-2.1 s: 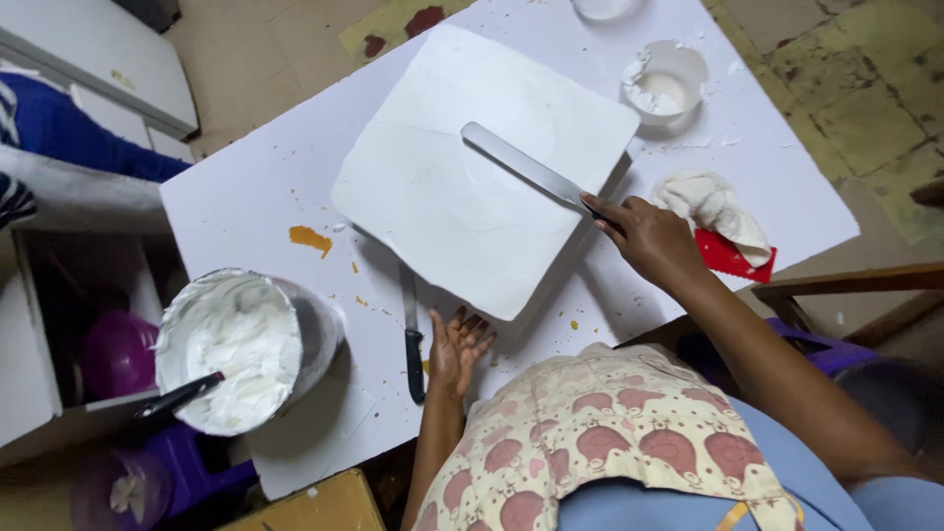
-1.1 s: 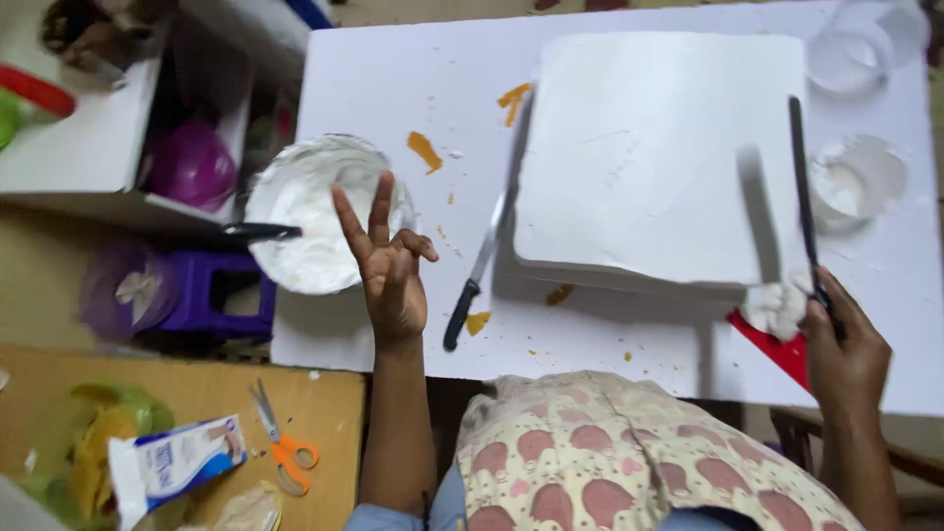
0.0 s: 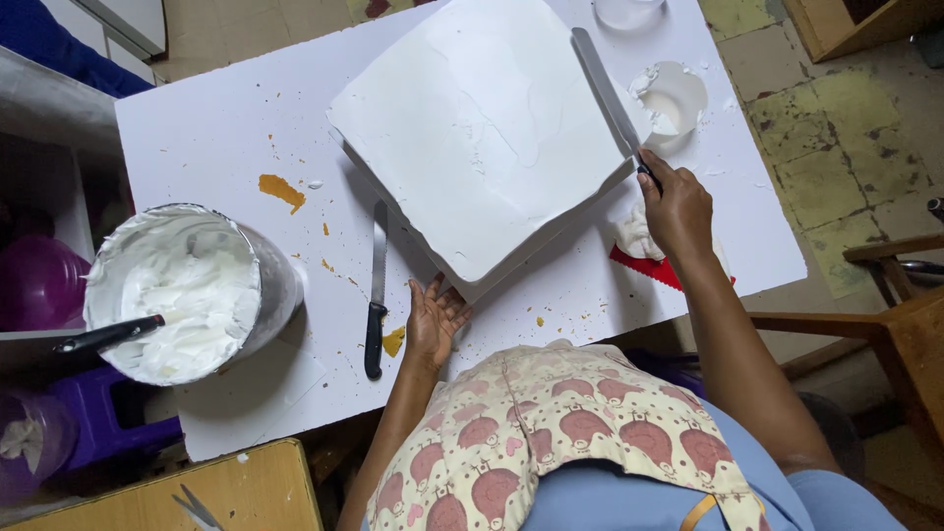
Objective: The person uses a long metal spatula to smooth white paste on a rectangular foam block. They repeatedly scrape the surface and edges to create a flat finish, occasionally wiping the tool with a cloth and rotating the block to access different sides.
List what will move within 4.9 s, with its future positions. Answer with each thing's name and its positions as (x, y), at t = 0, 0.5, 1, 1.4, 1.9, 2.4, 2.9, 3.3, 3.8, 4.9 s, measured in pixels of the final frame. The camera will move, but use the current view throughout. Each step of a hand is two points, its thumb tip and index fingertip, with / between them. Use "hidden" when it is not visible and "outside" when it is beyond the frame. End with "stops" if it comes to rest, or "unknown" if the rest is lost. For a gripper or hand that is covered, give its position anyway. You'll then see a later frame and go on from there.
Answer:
white frosted square block on board: (484, 136) (489, 133) (479, 132) (481, 140) (484, 139) (482, 123) (462, 122) (458, 118) (458, 123) (446, 135)
long metal spatula with black handle: (617, 115) (508, 176) (632, 137) (651, 142) (546, 165) (511, 187) (635, 149) (628, 137) (563, 139) (587, 161)
left hand: (406, 279)/(441, 276) (414, 282)/(443, 279) (414, 280)/(443, 277) (416, 282)/(446, 278) (427, 278)/(458, 280) (381, 259)/(412, 252) (376, 280)/(416, 271) (394, 278)/(441, 268) (398, 278)/(437, 266) (342, 277)/(375, 259)
right hand: (643, 174)/(643, 153) (554, 235)/(549, 216) (651, 223)/(652, 193) (665, 211)/(666, 187) (587, 231)/(580, 205) (572, 267)/(562, 233) (648, 222)/(647, 190) (643, 207)/(642, 178) (594, 212)/(591, 182) (607, 239)/(605, 207)

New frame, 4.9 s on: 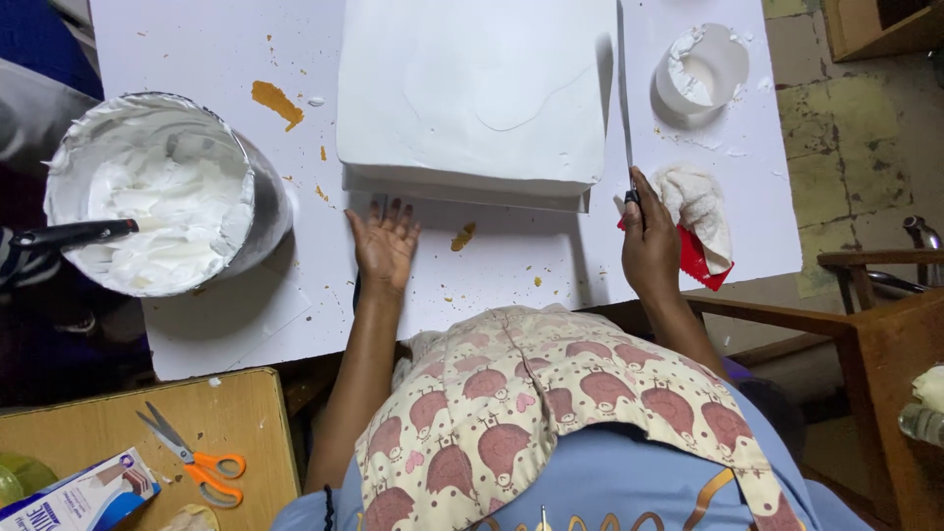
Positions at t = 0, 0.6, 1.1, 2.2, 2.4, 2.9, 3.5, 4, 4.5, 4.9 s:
white frosted square block on board: (475, 66) (468, 71) (473, 73) (470, 83) (470, 82) (478, 95) (496, 99) (496, 104) (502, 112) (526, 109)
long metal spatula with black handle: (627, 118) (632, 95) (543, 114) (607, 107) (555, 120) (491, 188) (640, 106) (585, 118) (475, 214) (489, 215)
left hand: (341, 208)/(375, 195) (362, 226)/(401, 215) (376, 230)/(417, 221) (391, 237)/(422, 233) (407, 241)/(435, 241) (401, 225)/(439, 222) (365, 238)/(406, 230) (381, 241)/(422, 235) (466, 259)/(489, 280) (356, 218)/(393, 212)
right hand: (632, 205)/(635, 171) (649, 173)/(648, 143) (583, 189)/(575, 160) (628, 180)/(627, 150) (592, 198)/(587, 169) (571, 267)/(554, 234) (667, 194)/(662, 163) (623, 203)/(619, 171) (553, 272)/(534, 243) (569, 269)/(544, 241)

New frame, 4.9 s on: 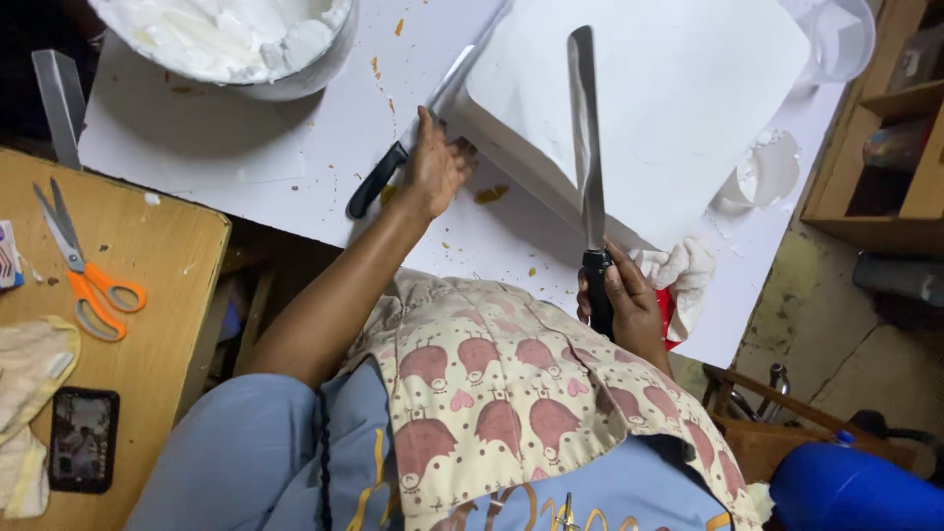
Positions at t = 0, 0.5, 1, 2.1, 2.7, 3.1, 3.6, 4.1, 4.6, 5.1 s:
white frosted square block on board: (637, 106) (679, 88) stops
long metal spatula with black handle: (592, 184) (337, 65) (484, 252) (447, 39) outside outside stops
white plastic scraper: (221, 136) (221, 136) (303, 120) (111, 134) (84, 283) (247, 173) (670, 190) (846, 255) (796, 340) (837, 320)
white cloth: (679, 277) (679, 277) (679, 277) (679, 277) (679, 277) (679, 277) (694, 253) outside (819, 333) (808, 324)
left hand: (416, 110)/(442, 127) (441, 144)/(469, 146) (290, 130)/(268, 63) (8, 140)/outside (90, 268)/(152, 244) (312, 164)/(369, 158) (703, 154)/(704, 147) (855, 275)/(842, 247) (769, 354)/(799, 341) (813, 332)/(840, 314)
right hand: (610, 272)/(600, 236) (411, 144)/(387, 95) (536, 296)/(527, 264) (494, 144)/(486, 77) outside (578, 290)/(576, 282) (707, 265)/(718, 275) (852, 367)/(831, 350) (873, 344)/(839, 310) (851, 343)/(837, 313)

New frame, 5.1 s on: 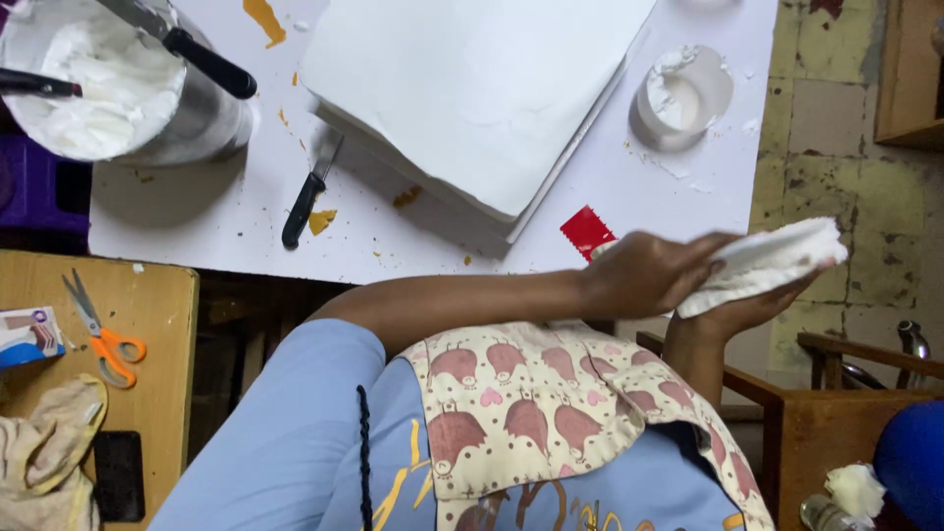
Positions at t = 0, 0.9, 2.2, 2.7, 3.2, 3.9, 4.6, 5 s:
white frosted square block on board: (475, 81) (475, 81) (475, 81) (475, 81) (475, 81) (489, 52) (496, 62) (489, 54)
long metal spatula with black handle: (159, 30) (159, 30) (159, 30) (79, 56) (84, 60) (80, 81) stops
white plastic scraper: (745, 248) (412, 11) hidden hidden hidden (690, 105) (658, 32) (632, 60)
white cloth: (767, 263) (656, 244) (658, 265) stops
left hand: (716, 268)/(741, 240) outside (229, 91)/(263, 108) (122, 167)/(84, 161) (74, 183)/(77, 158) (240, 73)/(300, 105) (249, 81)/(307, 116) (252, 88)/(306, 120)
right hand: (810, 272)/(804, 242) (648, 226)/(682, 216) unknown

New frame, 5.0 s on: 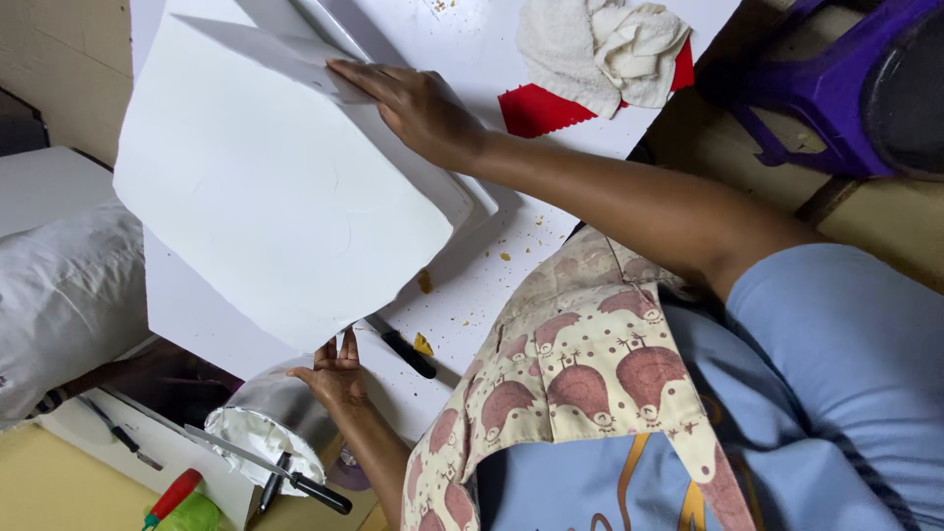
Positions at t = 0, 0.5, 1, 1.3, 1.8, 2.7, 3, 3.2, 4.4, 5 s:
white frosted square block on board: (283, 174) (279, 168) (267, 175) (242, 182) (241, 175) (252, 164) (251, 166) (256, 174) (243, 184) (262, 196)
white plastic scraper: (280, 56) (405, 142) (387, 62) (389, 61) (326, 75) (398, 182) (417, 164) (427, 131) (308, 138) (395, 170)
left hand: (287, 376)/(325, 331) (309, 374)/(349, 341) (347, 348)/(394, 324) (369, 328)/(412, 314) (334, 328)/(368, 293) (264, 333)/(299, 320) (288, 345)/(325, 312) (308, 345)/(346, 311) (278, 349)/(298, 321) (298, 354)/(333, 324)
right hand: (391, 100)/(334, 62) (487, 160)/(446, 139) (510, 106)/(448, 79) (441, 86)/(397, 44) (379, 103)/(335, 53) (465, 212)/(417, 189) (489, 188)/(442, 170) (486, 151)/(444, 131) (379, 177)/(332, 144) (472, 191)/(421, 171)

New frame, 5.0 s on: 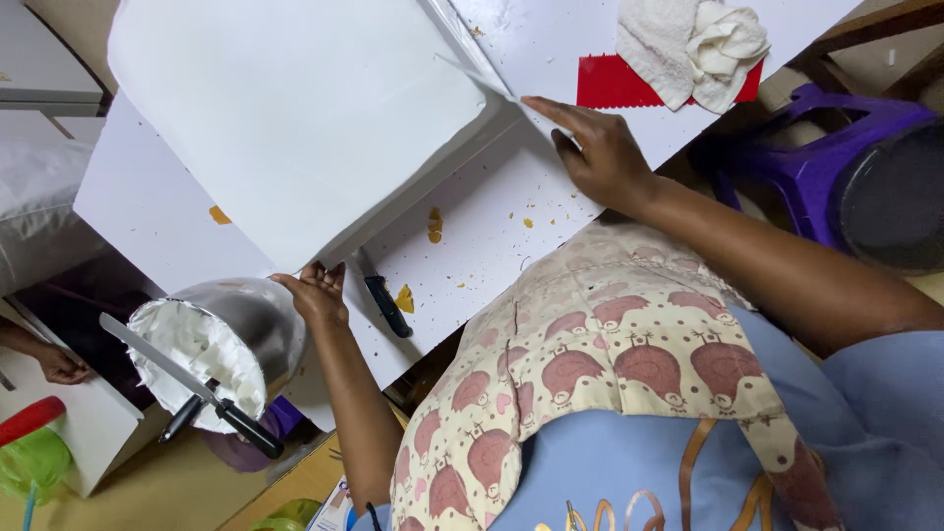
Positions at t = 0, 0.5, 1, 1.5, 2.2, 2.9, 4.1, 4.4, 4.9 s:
white frosted square block on board: (298, 100) (308, 113) (305, 103) (328, 111) (342, 113) (320, 114) stops
long metal spatula with black handle: (193, 385) (193, 385) (193, 385) (193, 385) (193, 385) (193, 385) (193, 385) (218, 385) (274, 332)
white plastic scraper: (499, 91) (520, 26) (447, 22) (496, 76) (575, 6) outside (378, 390) (352, 376) (334, 374)
left hand: (274, 280)/(320, 261) (345, 283)/(388, 283) (325, 283)/(365, 251) (302, 297)/(342, 282) (375, 284)/(419, 269) (393, 295)/(437, 267) (372, 425)/(373, 420) (336, 398)/(322, 394) (338, 395)/(327, 389)
right hand: (561, 137)/(527, 99) (539, 61)/(529, 17) (464, 56)/outside (534, 113)/(511, 67) (591, 50)/(586, 48) (509, 87)/(509, 65) (289, 445)/(299, 420) (259, 432)/(275, 438) (337, 361)/(345, 346)

